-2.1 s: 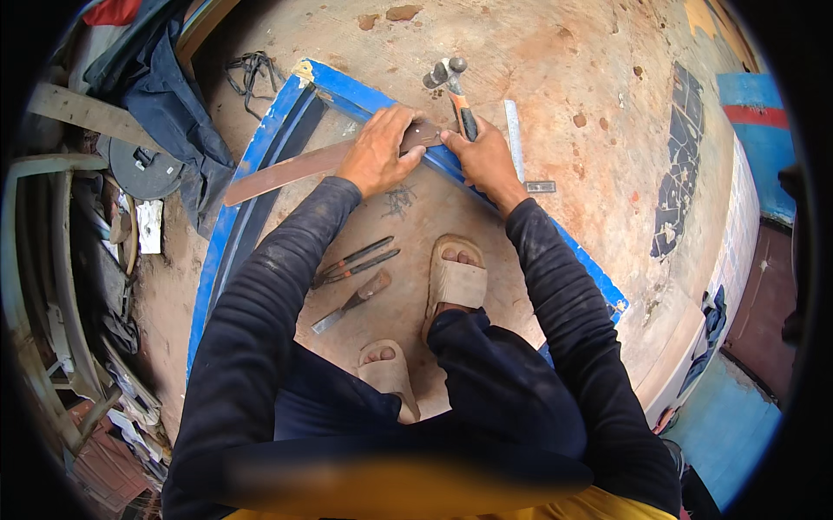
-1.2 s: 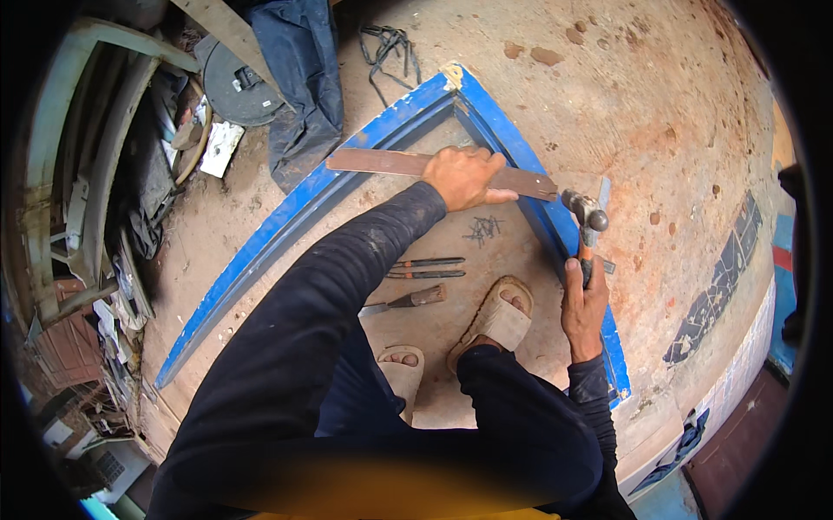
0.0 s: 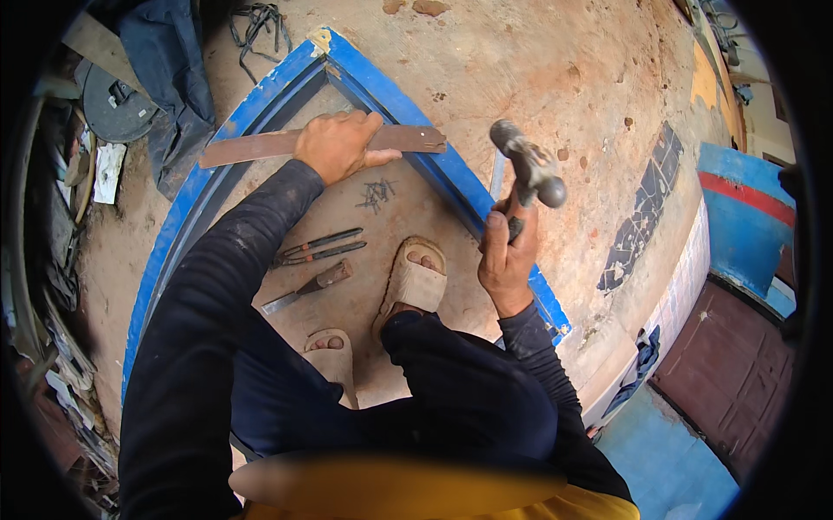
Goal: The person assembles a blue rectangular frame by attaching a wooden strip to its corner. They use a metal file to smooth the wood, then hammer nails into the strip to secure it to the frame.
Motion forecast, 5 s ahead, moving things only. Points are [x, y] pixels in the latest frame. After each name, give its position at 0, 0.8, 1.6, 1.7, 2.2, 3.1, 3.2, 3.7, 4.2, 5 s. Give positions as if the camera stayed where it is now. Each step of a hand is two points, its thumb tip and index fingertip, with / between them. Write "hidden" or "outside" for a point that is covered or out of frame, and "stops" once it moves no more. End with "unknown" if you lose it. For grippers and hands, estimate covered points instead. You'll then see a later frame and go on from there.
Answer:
ball-peen hammer with orange and black handle: [521, 201] [509, 198] [499, 174] [507, 197] [489, 228] [479, 188] [472, 186] [449, 171] [328, 137] [236, 161]
left hand: [396, 154]/[365, 131] [396, 154]/[367, 130] [396, 153]/[380, 122] [387, 192]/[389, 168] [360, 182]/[358, 170] [431, 224]/[431, 218] [414, 211]/[414, 206] [205, 149]/[210, 144] [213, 151]/[217, 145] [224, 155]/[220, 148]
right hand: [479, 207]/[492, 200] [472, 210]/[486, 204] [477, 204]/[479, 205] [475, 221]/[478, 213] [458, 249]/[461, 250] [441, 215]/[437, 220] [437, 213]/[433, 215] [423, 216]/[427, 200] [335, 195]/[345, 157] [247, 199]/[258, 159]

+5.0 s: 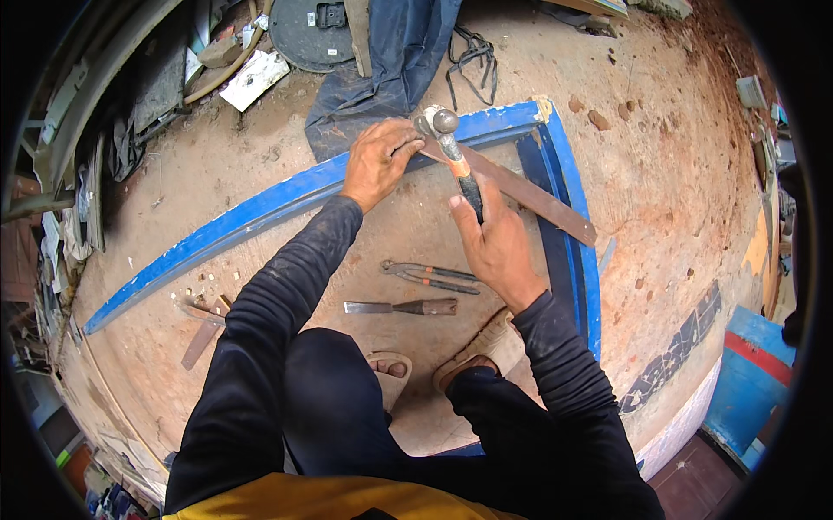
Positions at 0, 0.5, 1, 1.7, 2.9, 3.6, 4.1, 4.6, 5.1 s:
ball-peen hammer with orange and black handle: [457, 161] [453, 160] [480, 156] [462, 162] [537, 154] [494, 152] [539, 159] [565, 334] [556, 294]
left hand: [419, 145]/[413, 137] [419, 146]/[416, 138] [408, 141]/[407, 128] [408, 145]/[407, 130] [408, 144]/[408, 130] [409, 143]/[409, 128] [415, 150]/[409, 131] [480, 259]/[484, 249] [508, 283]/[506, 273]
right hand: [455, 200]/[471, 172] [454, 200]/[472, 173] [475, 195]/[485, 177] [460, 199]/[474, 173] [480, 187]/[492, 165] [457, 175]/[475, 166] [547, 222]/[557, 219] [541, 349]/[541, 344] [535, 300]/[531, 300]

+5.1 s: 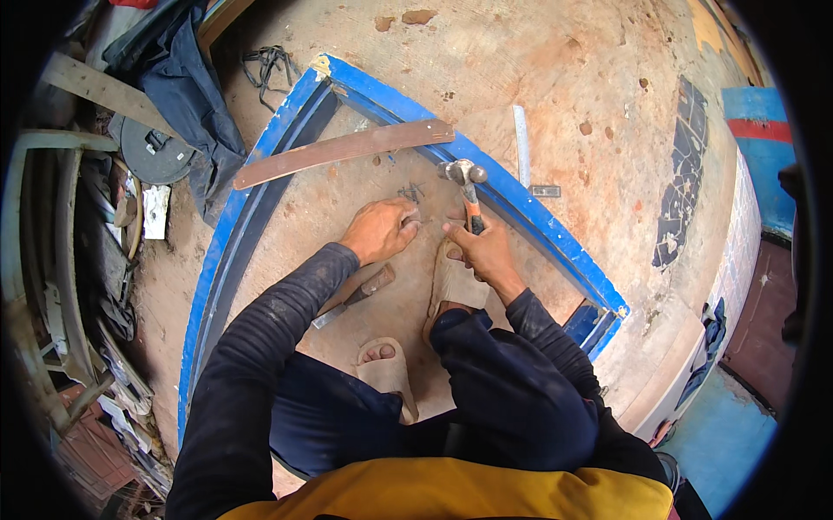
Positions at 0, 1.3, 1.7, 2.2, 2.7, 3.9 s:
ball-peen hammer with orange and black handle: [471, 204] [492, 151] [473, 144] [468, 155] [480, 149] [469, 147]
left hand: [413, 226]/[409, 217] [424, 128]/[424, 124] [427, 130]/[427, 124] [430, 131]/[427, 124] [423, 136]/[416, 115] [409, 153]/[379, 137]
right hand: [447, 225]/[451, 225] [488, 183]/[490, 159] [475, 175]/[480, 143] [471, 183]/[476, 155] [477, 175]/[484, 157] [470, 164]/[485, 167]

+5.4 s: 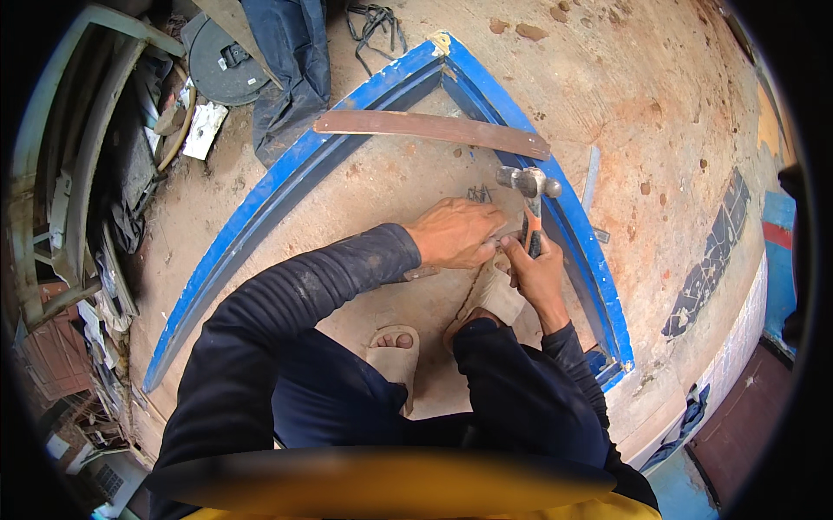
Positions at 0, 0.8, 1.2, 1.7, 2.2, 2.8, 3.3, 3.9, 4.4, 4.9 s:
ball-peen hammer with orange and black handle: [532, 217] [424, 129] [372, 114] [295, 109] [287, 125] [275, 129] [274, 126] [250, 145] [271, 120] [277, 129]
left hand: [490, 243]/[486, 229] [337, 111]/[337, 109] [340, 111]/[339, 106] [340, 113]/[339, 107] [339, 115]/[340, 107] [340, 121]/[335, 104] [350, 137]/[339, 108] [352, 136]/[342, 108] [354, 134]/[337, 108] [353, 136]/[332, 105]
right hand: [504, 237]/[506, 240] [464, 183]/[464, 170] [447, 168]/[453, 146] [410, 150]/[416, 118] [379, 153]/[394, 138] [375, 151]/[393, 133] [378, 141]/[396, 127] [359, 140]/[384, 127] [373, 126]/[399, 119] [376, 139]/[408, 132]

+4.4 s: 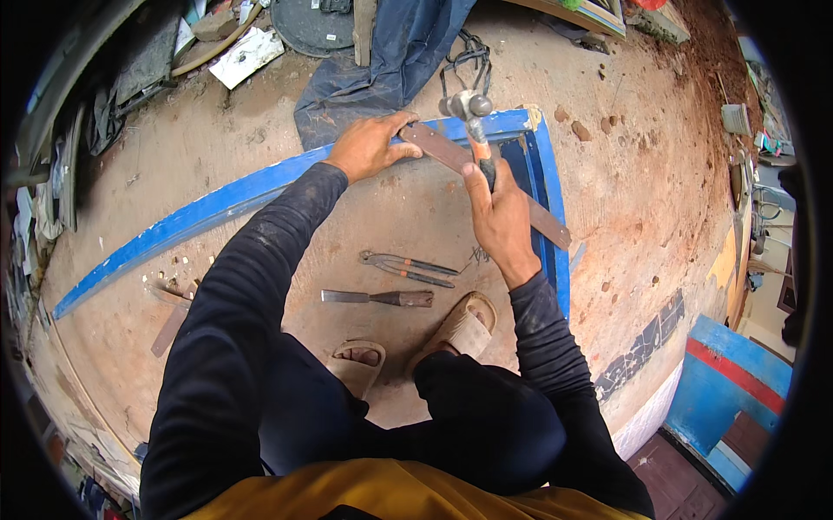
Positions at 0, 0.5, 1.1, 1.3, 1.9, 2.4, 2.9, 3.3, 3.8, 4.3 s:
ball-peen hammer with orange and black handle: [479, 143] [461, 148] [509, 335] [503, 341] [501, 347] [493, 362] stops
brown wooden strip with notched end: [171, 326] [171, 326] [171, 326] [171, 326] [171, 326] [171, 326] [171, 326] [171, 326] [177, 321] [180, 312]
left hand: [423, 154]/[412, 117] [419, 154]/[409, 112] [495, 200]/[502, 182] [494, 196]/[497, 182] [493, 200]/[514, 177] [422, 423]/[432, 396] [453, 451]/[449, 421] [360, 468]/[337, 423] [178, 305]/[171, 312] [182, 295]/[170, 332]
right hand: [471, 167]/[485, 170] [461, 177]/[478, 181] [498, 339]/[488, 349] [491, 350]/[479, 361] [494, 358]/[501, 362] [429, 312]/[437, 289] [423, 309]/[423, 286] [408, 295]/[405, 268] [415, 301]/[419, 274] [431, 309]/[431, 284]

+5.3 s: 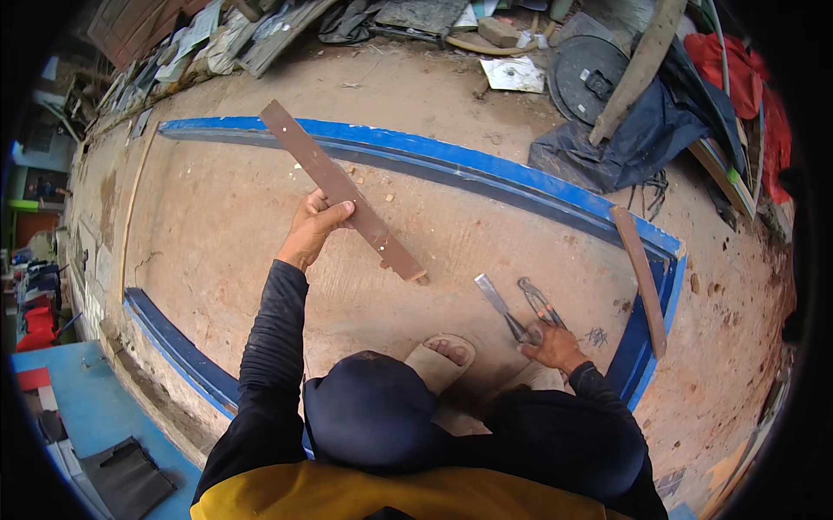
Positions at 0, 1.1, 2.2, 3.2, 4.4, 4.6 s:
brown wooden strip with notched end: [341, 195] [547, 477] [537, 480] [632, 325] [456, 130] [434, 245]
left hand: [351, 206]/[353, 195] [580, 462]/[571, 458] [583, 451]/[575, 445] [612, 320]/[601, 286] [424, 160]/[405, 179] [419, 263]/[390, 243]
right hand: [518, 346]/[535, 323] [480, 513]/[478, 509] [462, 501]/[468, 513] [607, 376]/[639, 367] [509, 340]/[518, 322] [515, 331]/[516, 325]

